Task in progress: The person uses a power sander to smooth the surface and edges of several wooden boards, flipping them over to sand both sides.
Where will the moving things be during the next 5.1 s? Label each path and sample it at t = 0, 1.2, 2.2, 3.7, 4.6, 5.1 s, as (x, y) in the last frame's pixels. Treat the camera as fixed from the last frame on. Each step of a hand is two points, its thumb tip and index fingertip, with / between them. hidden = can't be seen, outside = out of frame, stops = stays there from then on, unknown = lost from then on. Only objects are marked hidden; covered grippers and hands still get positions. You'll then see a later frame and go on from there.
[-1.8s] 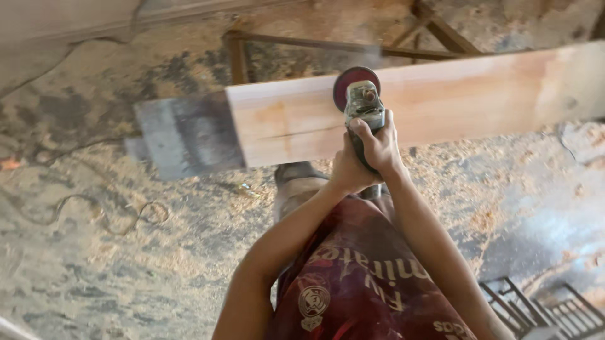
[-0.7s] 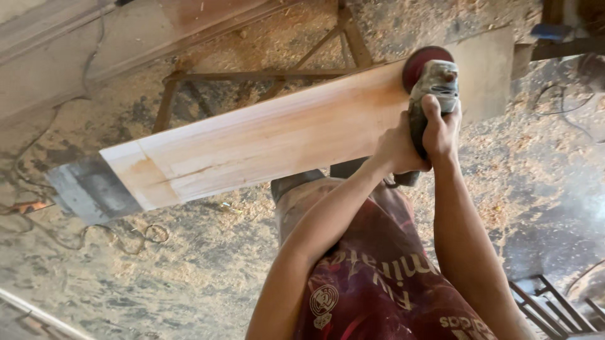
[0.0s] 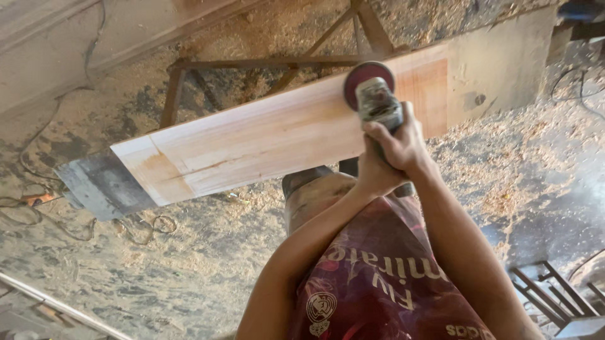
angle grinder with red sanding disc: (379, 111) (268, 144) (456, 118) (390, 115) (269, 135) (158, 172)
left hand: (416, 163)/(385, 128) (311, 195)/(285, 154) (445, 179)/(428, 128) (415, 178)/(392, 133) (299, 191)/(273, 146) (213, 206)/(180, 172)
right hand: (369, 126)/(388, 108) (264, 161)/(284, 136) (454, 124)/(458, 109) (387, 133)/(399, 116) (257, 151)/(276, 132) (151, 188)/(168, 166)

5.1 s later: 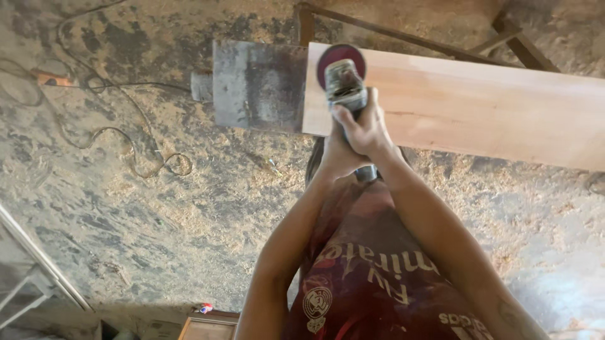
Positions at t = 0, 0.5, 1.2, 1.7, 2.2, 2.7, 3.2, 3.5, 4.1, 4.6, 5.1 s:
angle grinder with red sanding disc: (347, 96) (468, 138) (524, 143) (365, 106) (352, 115) (350, 124) (449, 158) (490, 165) (344, 134) (367, 145) (417, 157)
left hand: (389, 155)/(358, 107) (474, 202)/(450, 150) (487, 201)/(485, 150) (372, 173)/(354, 123) (368, 182)/(346, 130) (375, 192)/(358, 139) (441, 221)/(428, 164) (459, 220)/(456, 167) (363, 193)/(341, 144) (371, 208)/(351, 153) (428, 220)/(402, 168)
right hand: (342, 108)/(359, 94) (463, 146)/(475, 138) (520, 149)/(526, 137) (355, 117)/(370, 105) (339, 129)/(359, 111) (346, 140)/(367, 126) (441, 166)/(455, 157) (486, 171)/(492, 160) (335, 150)/(351, 133) (351, 158)/(366, 135) (410, 170)/(423, 152)

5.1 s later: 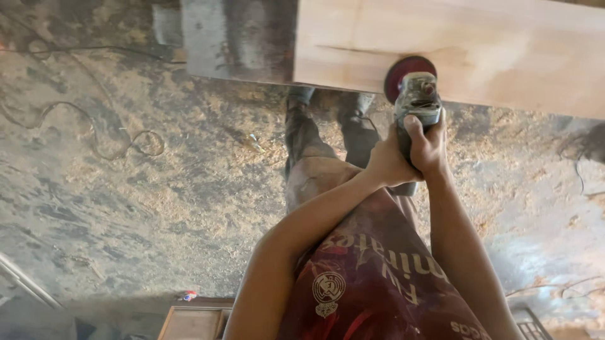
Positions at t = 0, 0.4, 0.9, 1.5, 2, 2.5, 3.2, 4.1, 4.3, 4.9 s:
angle grinder with red sanding disc: (416, 106) (499, 118) (363, 113) (358, 114) (386, 123) (489, 140) (337, 103) (494, 118) (426, 101) (323, 84)
left hand: (427, 175)/(398, 122) (476, 185)/(465, 134) (375, 176)/(353, 120) (354, 181)/(335, 122) (388, 186)/(371, 135) (462, 198)/(455, 150) (355, 167)/(334, 119) (453, 180)/(454, 127) (410, 171)/(404, 116) (352, 151)/(331, 102)
right hand: (410, 118)/(422, 100) (497, 128)/(502, 113) (356, 127)/(367, 108) (344, 124)/(356, 106) (377, 137)/(392, 123) (489, 148)/(489, 137) (328, 121)/(347, 103) (489, 127)/(491, 116) (418, 114)/(428, 100) (316, 101)/(338, 84)

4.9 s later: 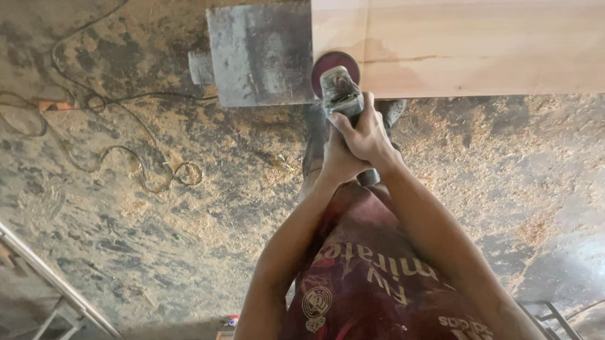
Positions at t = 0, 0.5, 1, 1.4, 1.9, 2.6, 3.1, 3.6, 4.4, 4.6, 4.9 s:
angle grinder with red sanding disc: (342, 99) (473, 109) (337, 90) (368, 82) (445, 96) (577, 115) (443, 91) (469, 93) outside (548, 75) (430, 69)
left hand: (379, 159)/(352, 114) (447, 177)/(437, 123) (370, 152)/(336, 109) (380, 156)/(351, 105) (454, 166)/(426, 111) (551, 173)/(554, 122) (443, 162)/(446, 120) (478, 163)/(468, 114) (590, 166)/(584, 104) (541, 150)/(522, 95) (455, 143)/(438, 101)
right hand: (337, 116)/(357, 97) (466, 114)/(472, 100) (332, 104)/(346, 82) (357, 95)/(368, 76) (437, 108)/(450, 95) (570, 119)/(570, 115) (439, 109)/(458, 95) (464, 107)/(481, 95) outside (541, 90)/(552, 82) (431, 90)/(445, 72)

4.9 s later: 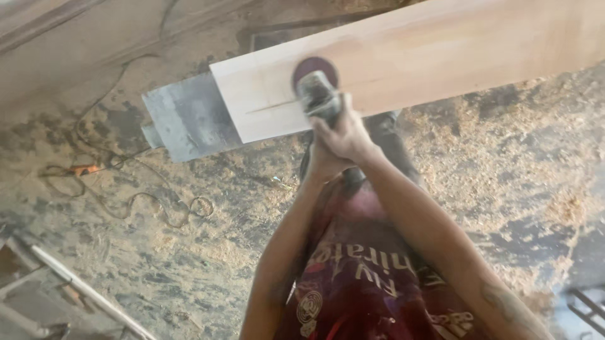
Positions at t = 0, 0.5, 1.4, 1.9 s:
angle grinder with red sanding disc: (320, 100) (420, 115) (461, 108) (445, 106)
left hand: (363, 156)/(343, 121) (444, 174)/(422, 128) (477, 171)/(465, 125) (471, 164)/(461, 132)
right hand: (319, 120)/(336, 99) (413, 131)/(431, 112) (458, 126)/(470, 111) (449, 126)/(463, 109)

